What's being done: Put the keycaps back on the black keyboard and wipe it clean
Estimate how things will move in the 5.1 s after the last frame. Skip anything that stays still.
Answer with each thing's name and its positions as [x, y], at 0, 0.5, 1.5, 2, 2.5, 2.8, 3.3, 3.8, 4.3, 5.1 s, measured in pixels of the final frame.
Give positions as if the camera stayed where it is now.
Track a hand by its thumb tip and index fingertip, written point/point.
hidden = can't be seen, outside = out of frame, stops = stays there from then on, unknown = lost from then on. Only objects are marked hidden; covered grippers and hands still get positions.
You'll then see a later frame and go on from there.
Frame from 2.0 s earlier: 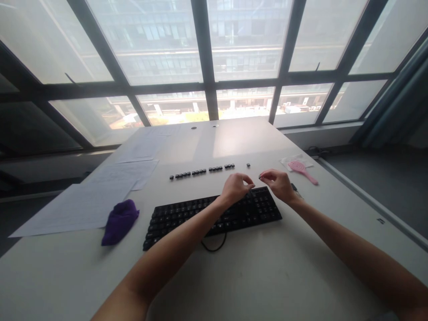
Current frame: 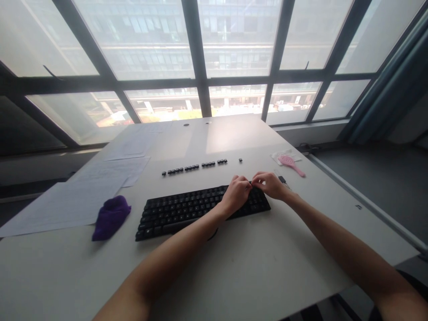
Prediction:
black keycap: [241, 160] [241, 160] [257, 183] [258, 184] [257, 183] [257, 184] [257, 185] hidden hidden hidden
black keycap: [164, 174] [164, 174] [164, 174] [164, 174] [164, 174] [164, 174] [164, 174] [164, 174] [164, 174] [154, 184]
black keycap: [170, 172] [170, 172] [170, 172] [170, 172] [170, 172] [170, 172] [170, 172] [170, 172] [170, 172] [162, 179]
left hand: [251, 187]/[253, 191] [221, 181]/[222, 186] [151, 204]/[156, 200] [151, 204]/[156, 199] [152, 204]/[156, 200] [152, 204]/[156, 200] [150, 205]/[156, 200] [152, 204]/[156, 196] [161, 178]/[162, 172] [155, 184]/[157, 183]
right hand: [254, 182]/[252, 186] [236, 160]/[239, 163] [260, 185]/[260, 187] [262, 186]/[261, 190] [261, 186]/[261, 189] [262, 185]/[261, 190] [260, 185]/[259, 192] [266, 178]/[262, 179] [183, 171]/[181, 172] [162, 179]/[162, 180]

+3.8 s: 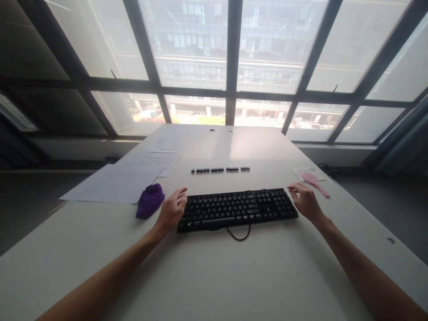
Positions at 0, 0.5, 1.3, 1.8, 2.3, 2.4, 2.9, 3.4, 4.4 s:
black keycap: [193, 171] [193, 171] [187, 177] [185, 197] [186, 199] [186, 199] [186, 200] [186, 200] hidden
black keycap: [198, 171] [198, 171] [193, 175] [196, 197] [197, 199] [196, 199] [195, 200] [195, 200] hidden
left hand: [186, 195]/[187, 189] [190, 174]/[192, 169] [188, 178]/[189, 177] [186, 198]/[187, 197] [186, 200]/[188, 200] [186, 200]/[189, 200] [186, 200]/[190, 202] [185, 201]/[190, 202] [192, 178]/[193, 175]
right hand: [290, 190]/[286, 191] [212, 171]/[210, 171] [194, 175]/[193, 176] [198, 197]/[195, 198] [200, 198]/[197, 203] [200, 198]/[197, 204] [203, 200]/[197, 205] [201, 200]/[195, 206] [208, 174]/[206, 173]

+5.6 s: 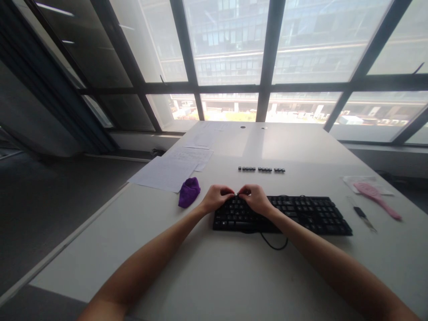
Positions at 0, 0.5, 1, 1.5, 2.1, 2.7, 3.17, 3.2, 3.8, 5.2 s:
black keycap: [239, 169] [239, 169] [239, 169] [239, 169] [239, 169] [239, 169] [238, 166] [238, 166] [245, 196] [245, 197]
black keycap: [244, 169] [244, 169] [244, 169] [244, 169] [244, 169] [244, 169] [242, 166] [242, 166] [251, 194] [251, 196]
left hand: [234, 195]/[236, 195] [233, 197]/[236, 197] [234, 198]/[238, 197] [235, 197]/[238, 197] [234, 198]/[240, 199] [236, 171]/[237, 169] [238, 168]/[241, 168] [238, 168]/[240, 167] [245, 198]/[247, 196] [244, 197]/[247, 198]
right hand: [240, 195]/[238, 195] [241, 197]/[239, 200] [240, 196]/[238, 202] [242, 197]/[238, 203] [242, 197]/[238, 203] [248, 169]/[245, 170] [244, 168]/[241, 170] [244, 167]/[241, 170] [253, 195]/[250, 195] [252, 196]/[252, 203]

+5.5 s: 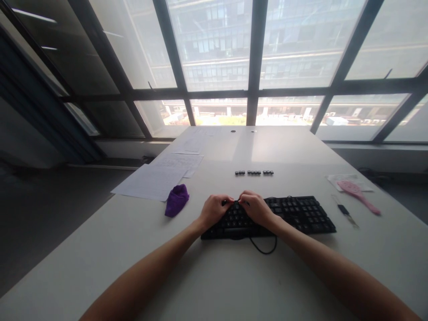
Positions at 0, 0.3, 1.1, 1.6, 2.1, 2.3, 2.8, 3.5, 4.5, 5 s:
black keycap: [237, 173] [237, 173] [237, 173] [237, 173] [237, 173] [237, 173] [237, 173] [234, 170] [245, 200] [245, 201]
black keycap: [240, 173] [240, 173] [240, 173] [240, 173] [240, 173] [240, 173] [240, 173] [237, 170] [249, 200] [248, 201]
left hand: [232, 202]/[236, 202] [233, 203]/[236, 202] [231, 203]/[235, 202] [232, 203]/[236, 202] [232, 202]/[237, 202] [232, 203]/[236, 203] [232, 199]/[234, 201] [234, 173]/[236, 172] [243, 201]/[247, 201] [245, 202]/[247, 205]
right hand: [241, 201]/[241, 207] [242, 201]/[240, 207] [241, 201]/[239, 204] [241, 202]/[239, 206] [241, 201]/[239, 208] [240, 201]/[240, 207] [241, 201]/[239, 205] [239, 170]/[237, 173] [251, 201]/[250, 203] [250, 201]/[249, 206]

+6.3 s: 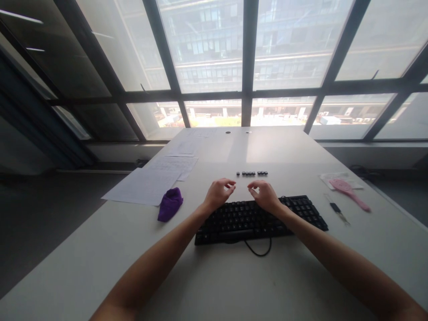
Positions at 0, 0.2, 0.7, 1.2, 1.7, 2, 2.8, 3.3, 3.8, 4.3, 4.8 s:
black keycap: [238, 174] [238, 174] [239, 173] [249, 199] stops
black keycap: [243, 174] [243, 174] [244, 171] [256, 197] stops
left hand: [235, 186]/[237, 183] [235, 173]/[236, 171] [238, 175]/[240, 174] [247, 200]/[250, 199] [247, 201]/[251, 201] [248, 203]/[251, 204] stops
right hand: [249, 188]/[247, 188] [248, 172]/[246, 173] [245, 171]/[243, 172] [258, 197]/[256, 197] [258, 199]/[255, 200] [257, 200]/[255, 203] stops

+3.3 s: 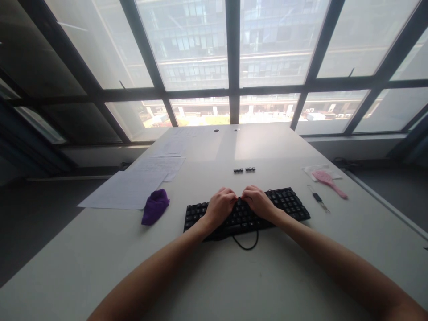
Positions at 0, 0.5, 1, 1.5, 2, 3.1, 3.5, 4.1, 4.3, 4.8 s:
black keycap: [235, 171] [235, 171] [235, 171] [235, 171] [235, 171] [232, 171] [249, 195] stops
black keycap: [239, 171] [239, 171] [239, 171] [239, 171] [239, 171] [239, 169] [254, 192] [251, 195] stops
left hand: [236, 198]/[238, 203] [236, 198]/[237, 203] [236, 198]/[238, 203] [236, 199]/[237, 202] [237, 200]/[238, 204] [233, 172]/[234, 171] [249, 196]/[251, 195] [247, 196]/[250, 197] stops
right hand: [244, 196]/[243, 204] [245, 196]/[243, 203] [244, 196]/[244, 203] [244, 196]/[243, 203] [250, 199]/[242, 203] [240, 168]/[238, 169] [255, 192]/[254, 193] [253, 195]/[252, 195] [252, 195]/[251, 196] [252, 195]/[251, 199]

